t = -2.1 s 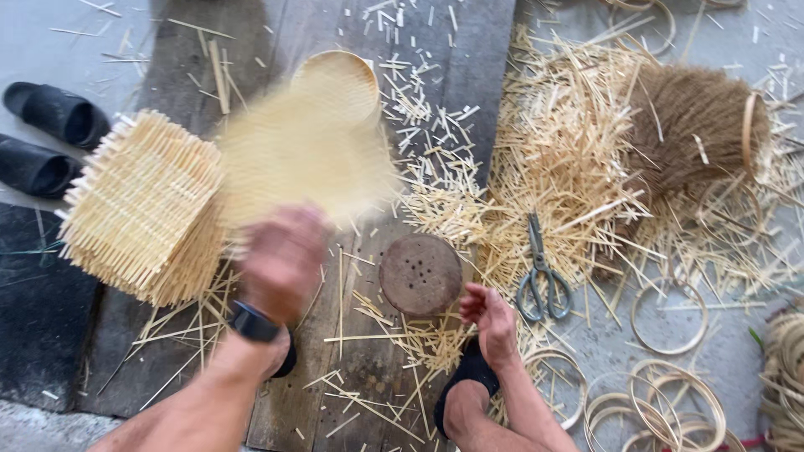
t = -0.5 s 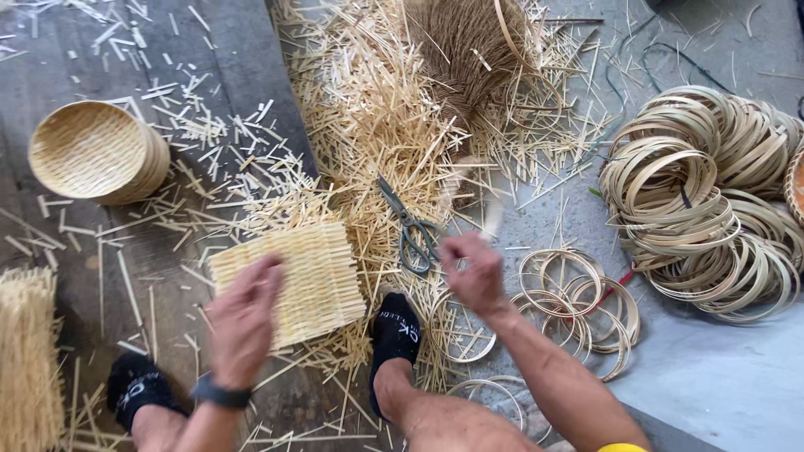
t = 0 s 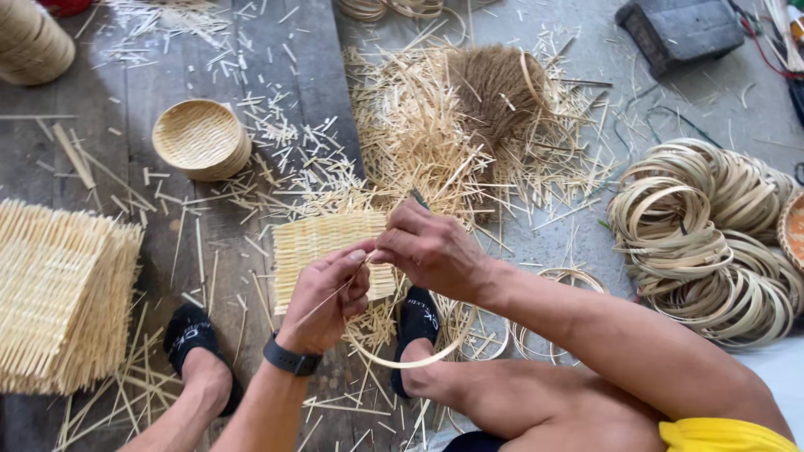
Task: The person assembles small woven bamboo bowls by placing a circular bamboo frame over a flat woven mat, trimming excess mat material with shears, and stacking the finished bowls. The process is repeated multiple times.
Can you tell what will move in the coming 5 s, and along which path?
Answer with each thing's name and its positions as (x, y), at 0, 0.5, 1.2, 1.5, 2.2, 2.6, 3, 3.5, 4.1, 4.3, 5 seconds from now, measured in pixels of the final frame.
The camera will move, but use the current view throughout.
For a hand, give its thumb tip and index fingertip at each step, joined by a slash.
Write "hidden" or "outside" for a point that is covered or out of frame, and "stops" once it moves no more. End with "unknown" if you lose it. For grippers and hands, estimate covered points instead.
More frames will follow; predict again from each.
woven bamboo mat: (324, 251) (324, 251) (324, 251) (324, 251) (324, 251) (324, 251) (324, 251) (324, 251) (342, 253) (342, 250) (347, 249)
thin bamboo ring: (408, 314) (388, 331) (334, 281) (328, 261) (343, 263) (341, 262) (344, 263) (345, 264) stops
left hand: (356, 248)/(377, 244) (308, 225)/(329, 280) (281, 226)/(271, 244) (278, 242)/(281, 237) (305, 262)/(297, 257) (302, 266)/(295, 261) (306, 266)/(300, 262) (308, 269)/(302, 269) (337, 228)/(337, 220) (338, 227)/(337, 220) (335, 222)/(335, 224)
right hand: (371, 259)/(373, 241) (337, 274)/(348, 263) (373, 218)/(389, 248) (371, 242)/(374, 235) (377, 244)/(377, 240) (373, 244)/(375, 240) (375, 246)/(377, 240) (375, 242)/(381, 234) (354, 297)/(359, 293) (354, 293)/(358, 285) (349, 301)/(353, 313)

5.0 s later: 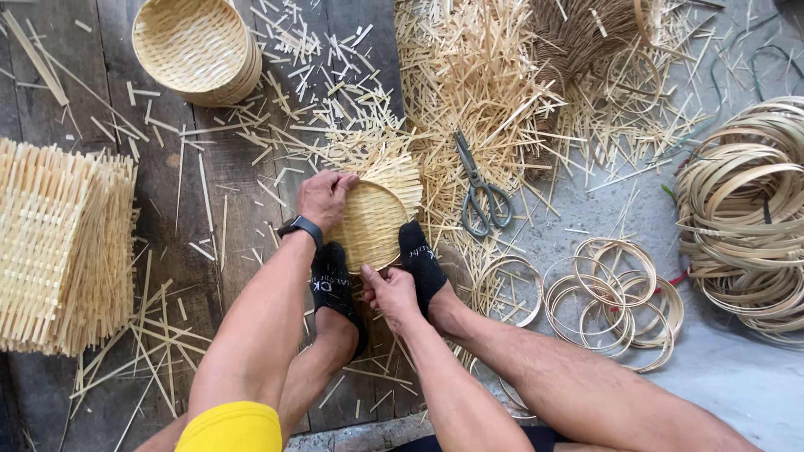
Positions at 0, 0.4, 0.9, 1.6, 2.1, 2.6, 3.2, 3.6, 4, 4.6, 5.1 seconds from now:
woven bamboo mat: (369, 220) (370, 215) (363, 218) (358, 229) (386, 200) (344, 187) (363, 184) (374, 184) hidden hidden hidden
thin bamboo ring: (367, 226) (365, 226) (361, 225) (358, 231) (382, 197) hidden hidden hidden hidden hidden hidden
round wooden mold with block handle: hidden hidden hidden hidden (362, 180) (357, 222) (367, 219) (380, 220) stops
large metal shears: (477, 187) (477, 187) (477, 187) (477, 187) (477, 187) (466, 194) (437, 219) (435, 209) stops
left hand: (351, 176)/(351, 177) (350, 175)/(348, 173) (347, 175)/(346, 174) (312, 215)/(316, 213) (373, 212)/(373, 195) (388, 239)/(324, 199) (396, 241)/(361, 195) (409, 244)/(386, 203) (400, 258)/(396, 211) (397, 250)/(385, 197) (395, 246)/(361, 191)
right hand: (364, 270)/(368, 283) (370, 262)/(381, 278) (374, 168)/(377, 191) (314, 195)/(330, 190) (547, 207)/(557, 206) (473, 229)/(485, 208) (440, 237)/(462, 215) (449, 225)/(468, 212) (445, 222)/(463, 206) (459, 206)/(464, 206) (461, 214)/(468, 208)

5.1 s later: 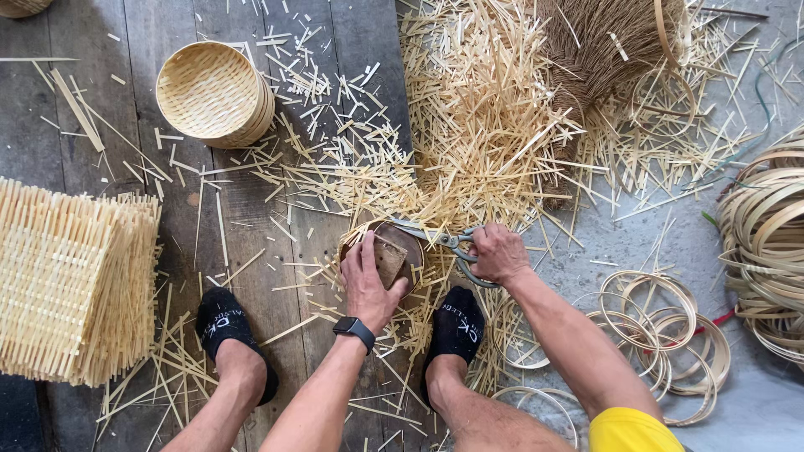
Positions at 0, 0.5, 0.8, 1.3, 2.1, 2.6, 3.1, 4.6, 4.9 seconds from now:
thin bamboo ring: hidden hidden hidden hidden hidden hidden (404, 272) (389, 265) (406, 255)
round wooden mold with block handle: (383, 256) (378, 256) (381, 257) (381, 258) (380, 259) (388, 262) (404, 274) (392, 266) (414, 265)
large metal shears: (447, 241) (448, 240) (450, 239) (452, 237) (451, 233) (476, 222) (502, 227) stops
left hand: (401, 282)/(367, 228) (378, 284)/(389, 231) (405, 284)/(372, 235) (392, 292)/(393, 240) (397, 290)/(385, 234) (392, 275)/(376, 226) (403, 231)/(397, 228) (368, 287)/(368, 270) (396, 264)/(386, 245)
right hand: (476, 247)/(482, 241) (465, 251)/(483, 236) (477, 242)/(483, 241) (473, 243)/(483, 237) (471, 239)/(484, 236) (483, 238)/(500, 236) (431, 258)/(434, 259) (435, 275)/(435, 267) (407, 279)/(423, 256)

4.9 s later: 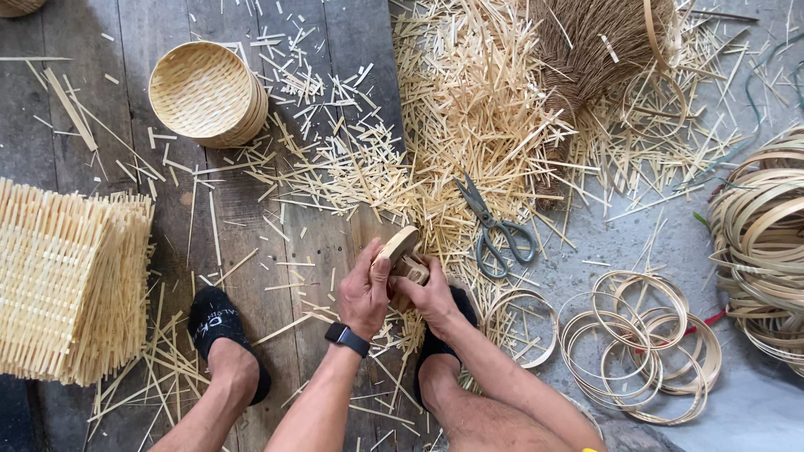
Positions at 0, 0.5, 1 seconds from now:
woven bamboo mat: (394, 249) (343, 266) (331, 214)
thin bamboo ring: (396, 254) (343, 266) (331, 214)
round wooden mold with block handle: (403, 264) (488, 239) (492, 251)
left hand: (384, 262)/(376, 244) (306, 233)/(302, 252) (321, 262)/(338, 250)
right hand: (396, 278)/(415, 254) (472, 254)/(520, 222) (480, 264)/(517, 226)

